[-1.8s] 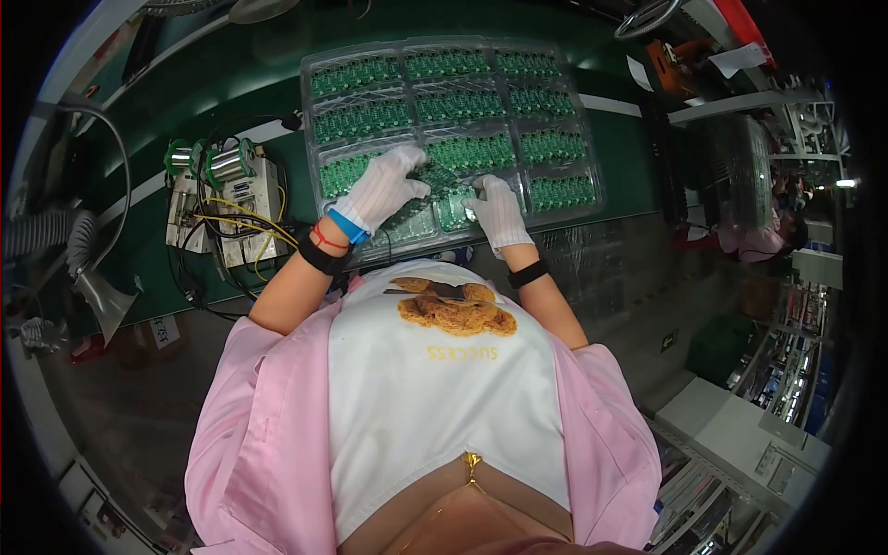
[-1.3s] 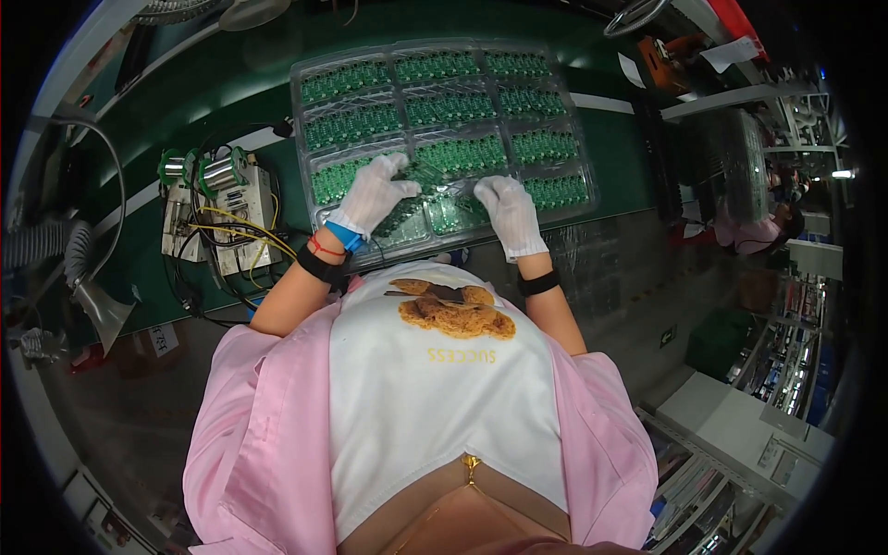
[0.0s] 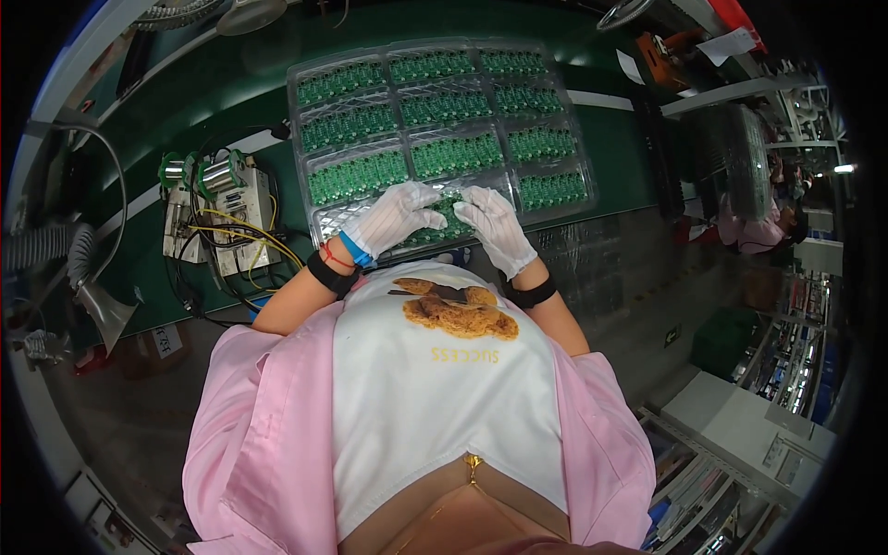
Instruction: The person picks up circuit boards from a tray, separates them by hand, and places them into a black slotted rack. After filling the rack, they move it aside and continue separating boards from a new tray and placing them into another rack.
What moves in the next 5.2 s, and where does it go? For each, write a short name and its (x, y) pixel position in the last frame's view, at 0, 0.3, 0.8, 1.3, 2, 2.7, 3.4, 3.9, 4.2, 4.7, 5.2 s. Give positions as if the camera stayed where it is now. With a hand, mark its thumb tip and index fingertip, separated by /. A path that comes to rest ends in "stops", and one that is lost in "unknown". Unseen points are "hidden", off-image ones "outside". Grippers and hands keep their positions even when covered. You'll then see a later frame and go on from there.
green circuit board strip: (441, 218) (423, 198) (445, 209) (454, 216) (429, 186) (449, 211) (439, 193) (457, 210) (478, 217) (405, 189) (389, 218)
left hand: (440, 222)/(435, 205) (415, 201)/(415, 189) (432, 209)/(435, 180) (451, 209)/(448, 201) (435, 188)/(429, 169) (447, 210)/(449, 189) (436, 195)/(445, 161) (459, 211)/(456, 181) (469, 235)/(467, 220) (406, 197)/(404, 163) (388, 224)/(379, 198)
right hand: (455, 213)/(459, 202) (479, 201)/(486, 194) (474, 195)/(485, 184) (477, 220)/(472, 206) (493, 200)/(498, 191) (464, 201)/(467, 197) (495, 193)/(503, 185) (470, 203)/(478, 199) (483, 220)/(483, 213) (506, 194)/(514, 187) (397, 228)/(401, 213)

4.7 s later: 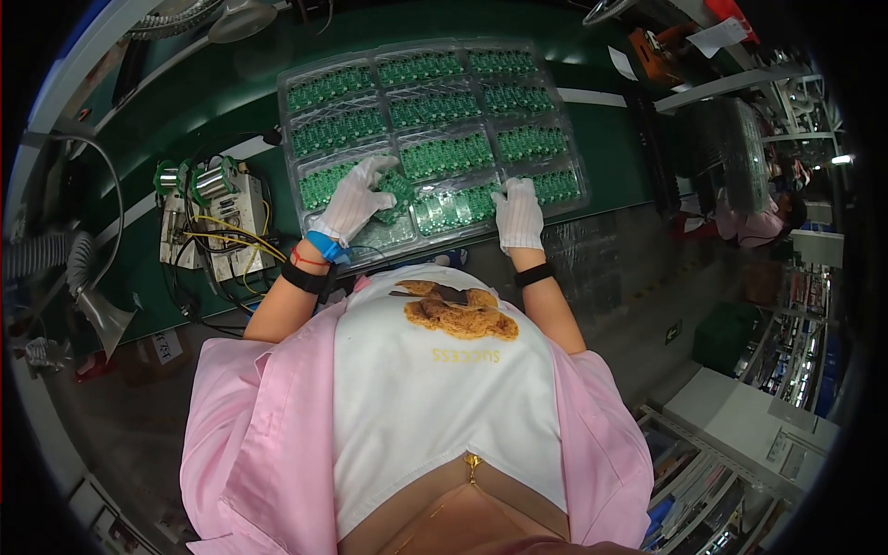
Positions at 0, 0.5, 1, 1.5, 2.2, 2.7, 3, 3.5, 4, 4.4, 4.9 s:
green circuit board strip: (394, 191) (378, 221) (285, 240) (306, 239) (292, 241) (302, 237) (299, 233) (344, 235) (302, 228) hidden hidden
left hand: (395, 200)/(393, 166) (377, 228)/(368, 202) (280, 234)/(282, 222) (297, 242)/(293, 230) (291, 219)/(290, 212) (296, 215)/(299, 214) (294, 212)/(298, 213) (337, 219)/(335, 215) (303, 230)/(302, 218) (334, 236)/(331, 221) (329, 234)/(342, 227)
right hand: (497, 194)/(505, 187) (386, 231)/(390, 216) (338, 220)/(342, 222) (323, 223)/(342, 219) (341, 238)/(356, 233) (345, 242)/(362, 235) (342, 241)/(358, 233) (351, 235)/(352, 220) (363, 225)/(369, 208) (370, 228)/(382, 211) (382, 227)/(391, 213)

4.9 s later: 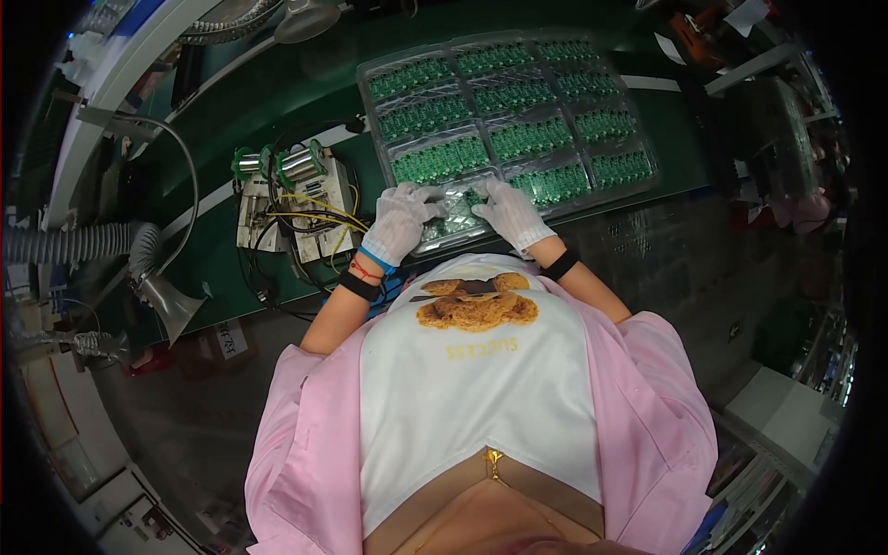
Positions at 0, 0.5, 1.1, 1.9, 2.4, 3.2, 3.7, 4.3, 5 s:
black slotted rack loaded with green circuit panels: hidden hidden hidden (753, 135) (753, 135) (753, 135) (752, 136) (751, 141) (737, 147)
left hand: (427, 212)/(440, 206) (401, 208)/(411, 190) (394, 220)/(406, 198) (503, 230)/(477, 193) (608, 206)/(587, 178) (591, 183)/(581, 163) (613, 196)/(602, 178) (655, 195)/(646, 178) (653, 188)/(642, 172)
right hand: (478, 207)/(485, 195) (453, 213)/(462, 204) (457, 208)/(461, 181) (699, 206)/(706, 206) (714, 185)/(716, 188) (725, 189)/(727, 199) (763, 201)/(765, 212) (747, 200)/(747, 198) (734, 190)/(735, 194)

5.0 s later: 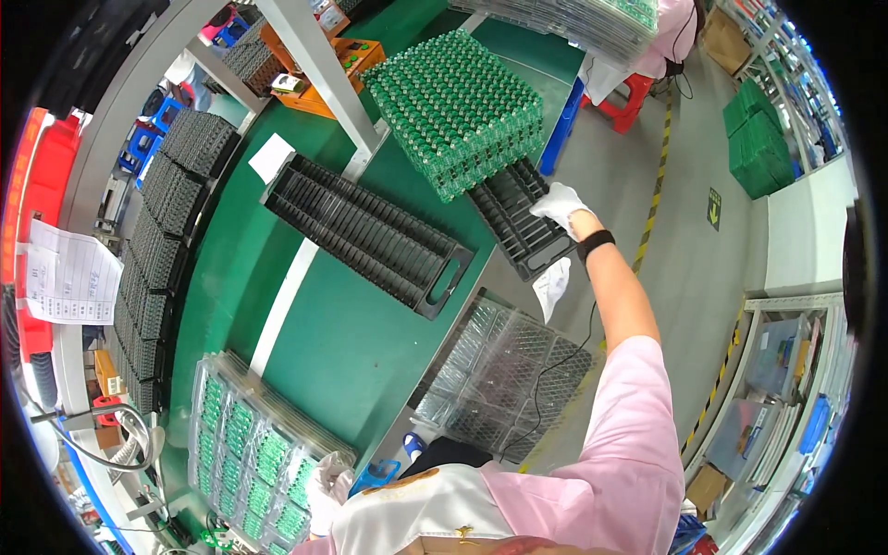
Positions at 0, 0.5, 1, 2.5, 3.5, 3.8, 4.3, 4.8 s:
black slotted rack loaded with green circuit panels: (477, 150) (486, 156) (522, 183) (398, 241) (268, 270) stops
green circuit board strip: hidden hidden hidden hidden hidden outside hidden (218, 534)
left hand: (342, 472)/(329, 456) (352, 471)/(342, 453) (359, 484)/(349, 466) outside outside outside unknown
right hand: (530, 214)/(544, 202) (536, 225)/(546, 223) (578, 264)/(579, 263) (503, 287)/(505, 255) (467, 291)/(468, 263) outside unknown

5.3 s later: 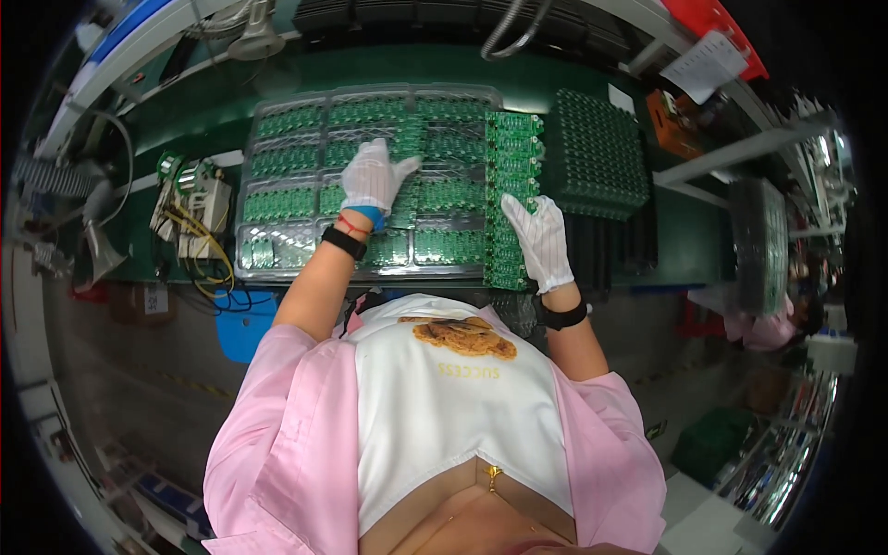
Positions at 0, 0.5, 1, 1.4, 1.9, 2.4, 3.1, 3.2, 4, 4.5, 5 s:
green circuit board strip: (512, 200) (315, 270) (200, 292) (208, 264) (229, 245) (224, 266) (187, 246) (188, 244) (224, 240) (199, 234) (225, 244)
green circuit board strip: (408, 172) (392, 162) stops
left hand: (413, 158)/(385, 149) (325, 278)/(325, 254) (204, 289)/(211, 280) (205, 252)/(209, 237) (211, 250)/(209, 242) (229, 272)/(224, 262) (187, 227)/(193, 221) (188, 227)/(192, 222) (231, 250)/(229, 230) (196, 217)/(203, 207) (235, 253)/(232, 238)
right hand: (519, 221)/(502, 191) (312, 275)/(320, 220) (283, 238)/(289, 241) (293, 241)/(299, 220) (278, 237)/(285, 224) (228, 263)/(229, 262) (311, 250)/(318, 233) (302, 242)/(308, 223) (221, 230)/(231, 224) (308, 238)/(319, 237) (216, 243)/(226, 231)

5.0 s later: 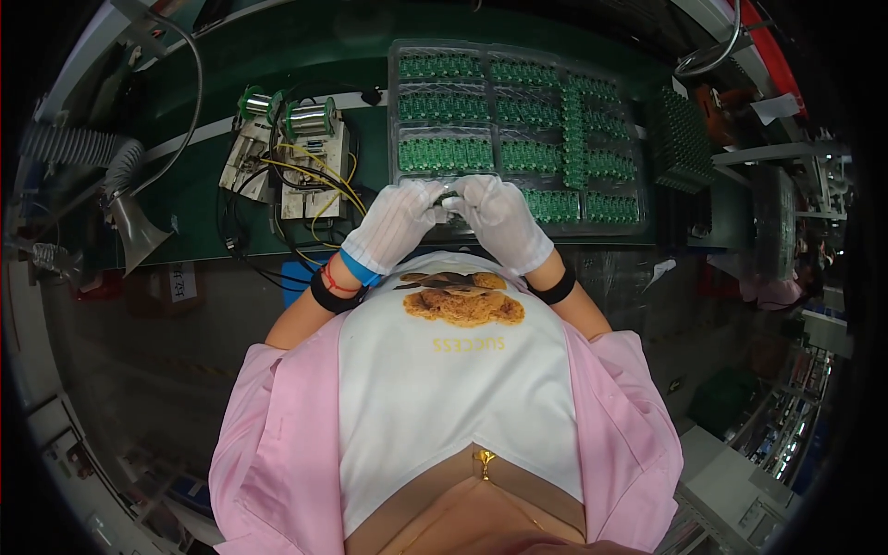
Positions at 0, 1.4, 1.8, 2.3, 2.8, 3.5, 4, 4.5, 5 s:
green circuit board strip: (445, 203) (323, 262) (374, 256) (497, 265) (585, 276) (476, 284) (372, 269) (288, 308) (283, 350)
green circuit board strip: (573, 133) (590, 138) (735, 235) (728, 243) (727, 244) (709, 254) (709, 254) (709, 254) hidden
empty clear plastic compartment tray: hidden (621, 298) (621, 298) (621, 298) (621, 298) (608, 311) (630, 377) (678, 403) (560, 244)
left hand: (443, 214)/(438, 195) (298, 233)/(300, 212) (358, 236)/(347, 209) (488, 222)/(485, 199) (587, 210)/(589, 230) (473, 208)/(487, 208) (320, 215)/(363, 191) (220, 294)/(243, 266) (230, 362)/(237, 340)
right hand: (455, 202)/(466, 187) (560, 166)/(582, 169) (683, 247)/(681, 238) (699, 240)/(693, 240) (700, 252)/(688, 256) (578, 337)/(579, 338) (617, 457)/(621, 455) (658, 526)/(668, 521) (630, 337)/(635, 342)

